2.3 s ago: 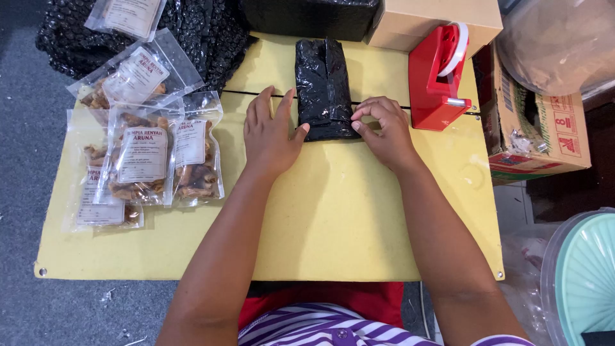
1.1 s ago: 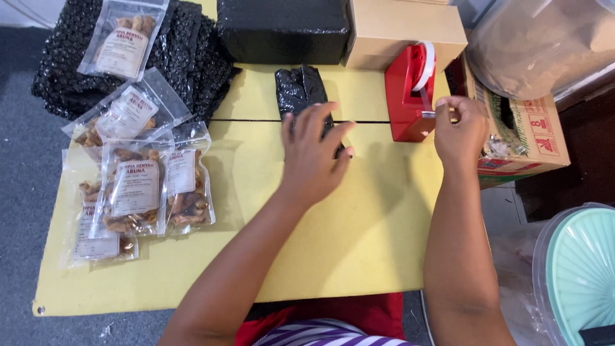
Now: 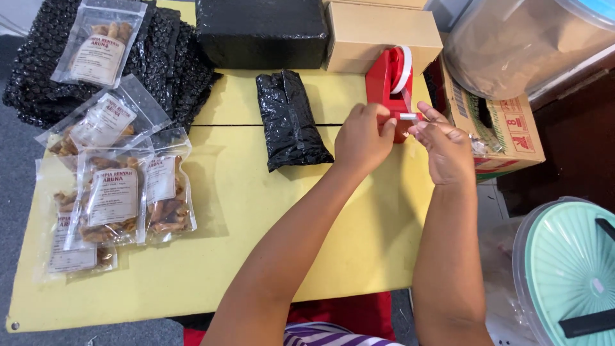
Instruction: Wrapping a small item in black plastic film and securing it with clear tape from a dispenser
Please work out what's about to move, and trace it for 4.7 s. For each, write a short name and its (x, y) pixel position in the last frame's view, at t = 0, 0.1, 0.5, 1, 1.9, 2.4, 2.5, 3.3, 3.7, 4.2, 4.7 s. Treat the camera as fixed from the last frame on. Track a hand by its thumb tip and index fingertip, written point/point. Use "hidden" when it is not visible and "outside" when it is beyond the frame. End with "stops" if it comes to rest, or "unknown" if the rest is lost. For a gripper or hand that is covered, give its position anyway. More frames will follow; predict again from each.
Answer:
strip of clear tape: (408, 128) (409, 133) (421, 160) (421, 184) (420, 186) (414, 187) (413, 183) (331, 82) hidden hidden hidden
strip of clear tape: hidden hidden hidden hidden (408, 126) (407, 130) (406, 125) (290, 90) (304, 95) (288, 81) (302, 101)
left hand: (394, 125)/(386, 116) (391, 129)/(390, 134) (400, 124)/(402, 131) (404, 123)/(401, 131) (407, 137)/(405, 142) (406, 139)/(403, 143) (406, 125)/(408, 126) (286, 96)/(294, 86) (295, 104)/(303, 94) (278, 95)/(290, 79) (292, 98)/(307, 97)
right hand: (419, 126)/(417, 131) (417, 135)/(417, 137) (418, 156)/(418, 157) (413, 182)/(413, 187) (413, 183)/(414, 189) (409, 183)/(408, 188) (411, 177)/(405, 178) (343, 84)/(331, 71) (305, 95)/(307, 84) (317, 84)/(321, 83) (305, 102)/(310, 99)

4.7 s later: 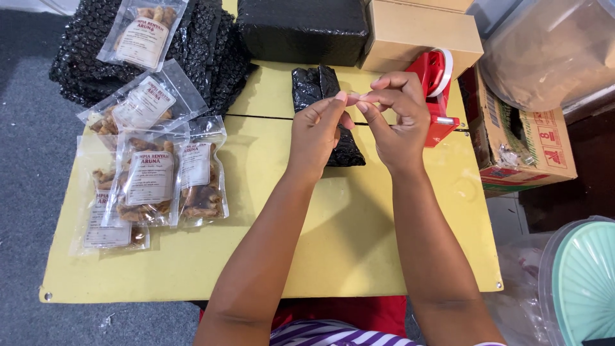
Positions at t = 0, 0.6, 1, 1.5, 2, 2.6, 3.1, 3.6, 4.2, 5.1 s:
strip of clear tape: hidden hidden hidden hidden hidden hidden (381, 102) (401, 101) (334, 139) (307, 153)
strip of clear tape: (353, 98) (356, 99) (361, 100) (361, 98) (362, 98) (359, 100) (363, 108) hidden hidden hidden
left hand: (343, 95)/(356, 95) (350, 98)/(357, 92) (360, 104)/(361, 92) (360, 99)/(362, 92) (358, 104)/(361, 96) (342, 95)/(361, 92) (364, 122)/(365, 112) (365, 132)/(368, 118) (354, 136)/(360, 98) (332, 113)/(320, 77)
right hand: (357, 100)/(362, 97) (360, 101)/(365, 98) (362, 98)/(367, 97) (371, 96)/(367, 94) (380, 93)/(386, 87) (371, 97)/(368, 95) (388, 102)/(386, 101) (429, 83)/(431, 82) (368, 105)/(367, 101) (310, 142)/(338, 101)

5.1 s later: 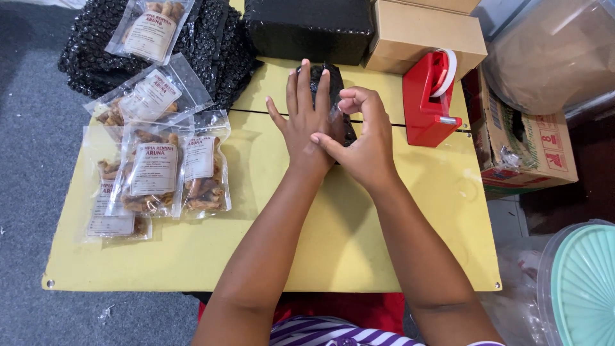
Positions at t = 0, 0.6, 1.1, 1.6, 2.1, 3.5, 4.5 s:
strip of clear tape: (310, 147) (276, 127) (286, 155) (295, 161) (294, 152) (319, 168) (316, 170)
left hand: (336, 109)/(325, 72) (312, 99)/(277, 57) (338, 141)/(340, 104) (343, 163)/(348, 120) (353, 151)/(320, 82) (356, 169)/(356, 130) (350, 162)/(364, 146)
right hand: (314, 136)/(343, 95) (364, 113)/(361, 104) (353, 170)/(355, 145) (354, 166)/(354, 147) (344, 170)/(348, 139) (380, 129)/(385, 133) (372, 125)/(372, 128)

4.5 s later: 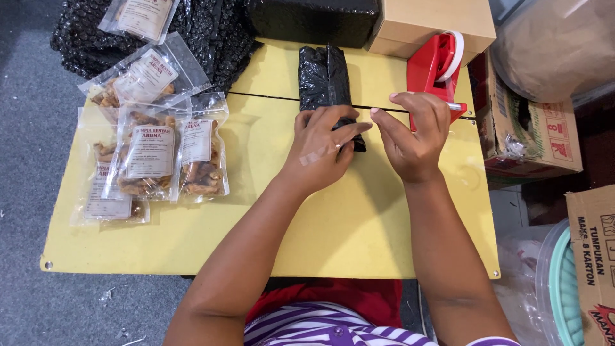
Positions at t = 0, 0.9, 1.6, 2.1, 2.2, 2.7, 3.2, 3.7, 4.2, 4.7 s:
strip of clear tape: (315, 156) (318, 155) (299, 153) (277, 137) (280, 136) (306, 156) (297, 153) (292, 152) (289, 146) (290, 156)
strip of clear tape: (354, 131) hidden (343, 120) (328, 90) (330, 95) (350, 118) (343, 108) (336, 108) (329, 106) (339, 112)
left hand: (351, 148)/(366, 131) (363, 161)/(371, 145) (333, 135)/(353, 124) (324, 118)/(335, 92) (327, 123)/(338, 99) (340, 151)/(352, 117) (339, 145)/(347, 109) (336, 142)/(340, 107) (332, 137)/(335, 107) (340, 140)/(341, 118)
right hand: (374, 108)/(374, 111) (383, 105)/(389, 109) (366, 116)/(353, 116) (353, 151)/(353, 132) (349, 163)/(349, 138) (347, 147)/(349, 137) (349, 142)/(348, 135) (351, 142)/(354, 135) (343, 137)/(343, 130) (346, 137)/(347, 133)

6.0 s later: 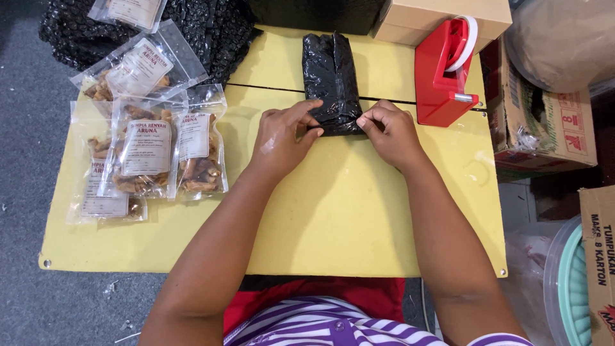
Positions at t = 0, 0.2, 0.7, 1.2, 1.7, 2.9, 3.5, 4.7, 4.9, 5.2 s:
strip of clear tape: (269, 144) (266, 140) (264, 126) (265, 128) (266, 130) (300, 145) (294, 141) (279, 140) (273, 137) (288, 154)
left hand: (318, 135)/(322, 104) (315, 126)/(314, 101) (314, 125)/(301, 112) (312, 125)/(295, 107) (316, 119)/(310, 119) (340, 122)/(329, 103) (337, 124)/(327, 97) (320, 119)/(317, 115) (317, 117)/(314, 111) (335, 120)/(332, 117)
right hand: (361, 122)/(362, 126) (362, 122)/(364, 125) (362, 124)/(363, 124) (360, 126)/(366, 121) (362, 125)/(364, 122) (362, 125)/(366, 121) (360, 126)/(376, 106) (358, 119)/(367, 125) stops

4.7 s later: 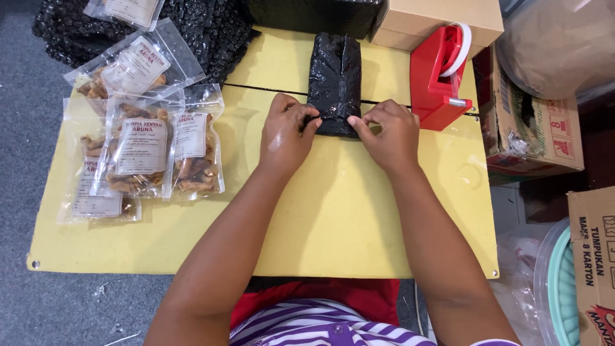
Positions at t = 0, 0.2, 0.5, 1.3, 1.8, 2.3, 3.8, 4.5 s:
strip of clear tape: (276, 141) (270, 138) (286, 155) (307, 160) (306, 158) (302, 162) (416, 113) (328, 121)
left hand: (317, 121)/(314, 117) (314, 118)/(311, 113) (333, 122)/(329, 118) (334, 144)/(345, 117) (333, 141)/(333, 135) (337, 142)/(328, 141) (326, 131)/(341, 105) (309, 120)/(311, 74)
right hand: (355, 122)/(364, 127) (352, 121)/(362, 127) (351, 120)/(364, 127) (371, 109)/(370, 106) (323, 144)/(318, 141) (305, 160)/(304, 159) (456, 88)/(456, 83) (333, 123)/(328, 121)

